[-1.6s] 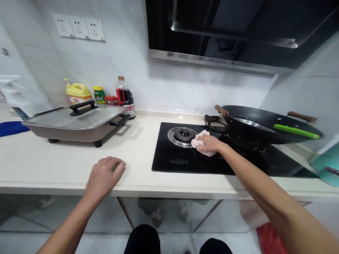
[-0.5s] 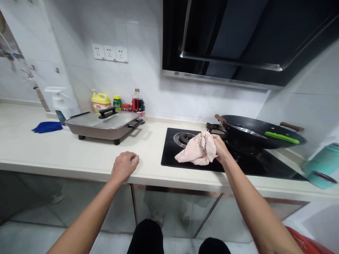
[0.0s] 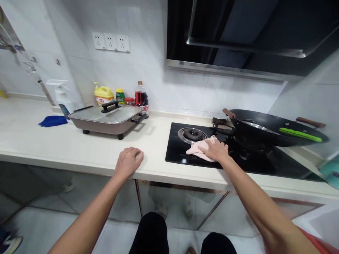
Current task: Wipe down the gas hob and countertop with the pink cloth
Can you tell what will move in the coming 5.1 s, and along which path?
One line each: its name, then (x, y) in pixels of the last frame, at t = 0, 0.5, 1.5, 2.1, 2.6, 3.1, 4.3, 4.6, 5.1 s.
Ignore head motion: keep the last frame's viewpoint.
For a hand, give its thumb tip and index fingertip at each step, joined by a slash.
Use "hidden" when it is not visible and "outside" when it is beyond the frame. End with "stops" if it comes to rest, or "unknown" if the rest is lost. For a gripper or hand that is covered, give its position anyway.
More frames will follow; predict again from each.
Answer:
pink cloth: (203, 149) (149, 166) (215, 173) (201, 176) (278, 182) (243, 178) (205, 180) (221, 181) (150, 177)
left hand: (141, 153)/(141, 156) (140, 152)/(140, 155) (143, 152)/(141, 155) (140, 150)/(139, 153) (142, 149)/(139, 154) (144, 151)/(140, 153) (212, 188)/(224, 176) (227, 184)/(233, 178) (155, 183)/(160, 167)
right hand: (199, 145)/(206, 141) (148, 165)/(149, 156) (215, 178)/(220, 163) (204, 187)/(202, 168) (282, 194)/(278, 171) (247, 190)/(245, 171) (234, 162)/(227, 162) (236, 163)/(226, 166) (229, 171)/(226, 170)

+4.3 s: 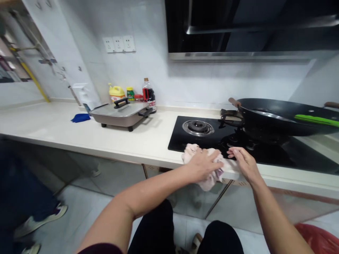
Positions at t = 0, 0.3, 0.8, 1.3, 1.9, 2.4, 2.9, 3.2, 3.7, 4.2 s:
pink cloth: (204, 167) (221, 169) (154, 163) (116, 156) (190, 165) (197, 168) (141, 158) (130, 130) (134, 142) (156, 129)
left hand: (211, 174)/(223, 164) (226, 171)/(233, 166) (158, 168)/(163, 155) (114, 163)/(122, 144) (193, 169)/(196, 157) (199, 171)/(205, 162) (138, 155)/(144, 148) (129, 136)/(130, 125) (134, 146)/(135, 136) (160, 128)/(159, 124)
right hand: (233, 150)/(228, 151) (236, 151)/(228, 155) (229, 160)/(228, 159) (229, 160)/(228, 160) (227, 156)/(225, 159) (233, 153)/(229, 159) (230, 155)/(228, 161) (229, 154)/(227, 160) (227, 158)/(225, 161) unknown

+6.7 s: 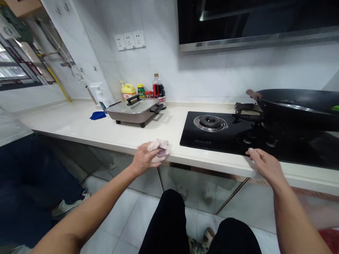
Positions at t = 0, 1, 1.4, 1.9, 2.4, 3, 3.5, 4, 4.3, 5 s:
pink cloth: (159, 151) (209, 158) (241, 162) (214, 155) (226, 158) (311, 164) (296, 145) (241, 147) (218, 136) (229, 120)
left hand: (160, 161)/(158, 150) (219, 170)/(220, 160) (247, 173)/(252, 157) (198, 147)/(196, 139) (172, 136)/(170, 137) (173, 137)/(171, 139) (173, 137)/(171, 139) stops
right hand: (249, 150)/(245, 155) (256, 146)/(247, 154) (271, 164)/(259, 162) (196, 161)/(204, 146) (218, 169)/(217, 155) (303, 160)/(300, 152) (290, 146)/(294, 144) (237, 153)/(238, 153) (216, 136)/(216, 133) (226, 116)/(231, 116)

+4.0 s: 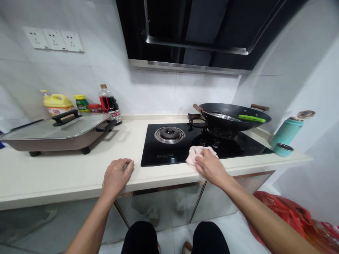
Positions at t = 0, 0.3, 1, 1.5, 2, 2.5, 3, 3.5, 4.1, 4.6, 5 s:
pink cloth: (198, 156) (179, 149) (186, 131) (181, 141) (144, 155) (194, 155) (232, 153) (234, 142) (198, 171) (250, 148) (251, 142)
right hand: (196, 163)/(197, 162) (178, 150)/(177, 146) (183, 128)/(187, 127) (178, 141)/(181, 139) (144, 159)/(145, 155) (198, 159)/(194, 154) (233, 152)/(233, 149) (226, 140)/(229, 139) (197, 173)/(194, 169) (250, 143)/(248, 141) (248, 140)/(250, 136)

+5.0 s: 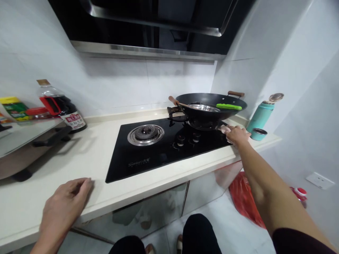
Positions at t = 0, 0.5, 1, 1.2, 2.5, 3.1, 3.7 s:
pink cloth: (229, 132) (183, 168) (187, 175) (218, 159) (105, 211) (136, 195) hidden
left hand: (89, 181)/(89, 184) (93, 181)/(95, 183) (90, 184)/(95, 184) (91, 185)/(95, 184) (85, 187)/(90, 188) (85, 189)/(89, 190) (87, 186)/(92, 187)
right hand: (227, 130)/(228, 126) (174, 171)/(177, 165) (184, 175)/(181, 171) (213, 154)/(214, 152) (112, 216)/(99, 201) (142, 205)/(134, 188) unknown

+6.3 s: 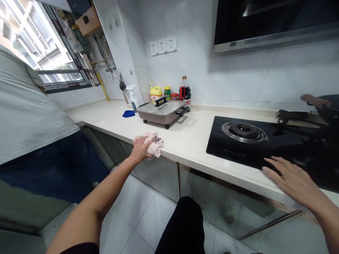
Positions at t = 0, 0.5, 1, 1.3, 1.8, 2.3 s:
pink cloth: (152, 145) (176, 153) (198, 163) (170, 151) (190, 127) hidden
left hand: (154, 155)/(154, 140) (179, 166)/(176, 147) (200, 168)/(201, 153) (181, 147)/(177, 137) (200, 121)/(193, 117) unknown
right hand: (265, 171)/(264, 161) (263, 170)/(263, 160) (263, 170)/(262, 160) (261, 173)/(261, 160) (260, 172)/(261, 161) (259, 168)/(260, 160)

